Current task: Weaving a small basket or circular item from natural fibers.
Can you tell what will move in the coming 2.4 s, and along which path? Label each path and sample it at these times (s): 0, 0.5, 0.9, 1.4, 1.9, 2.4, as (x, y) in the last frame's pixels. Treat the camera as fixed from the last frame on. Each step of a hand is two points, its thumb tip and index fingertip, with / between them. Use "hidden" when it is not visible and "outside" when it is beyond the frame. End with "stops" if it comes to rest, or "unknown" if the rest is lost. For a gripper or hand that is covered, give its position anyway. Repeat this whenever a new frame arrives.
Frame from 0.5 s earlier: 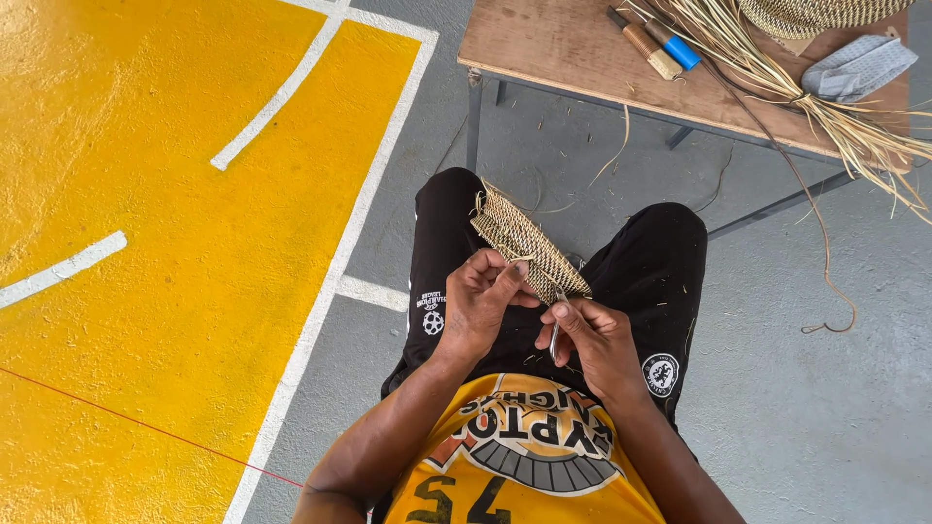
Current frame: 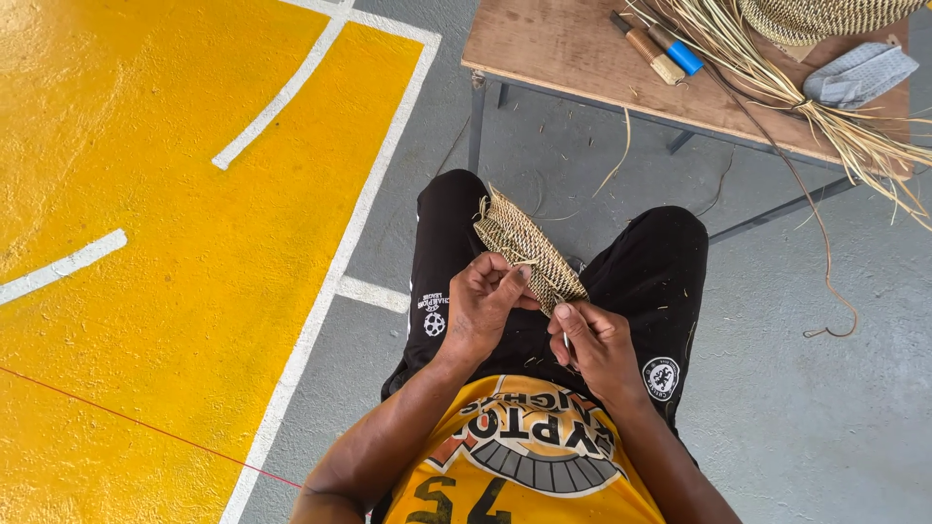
left hand: (521, 267)/(521, 275) (523, 268)/(521, 276) (529, 269)/(526, 278) (533, 275)/(529, 289) stops

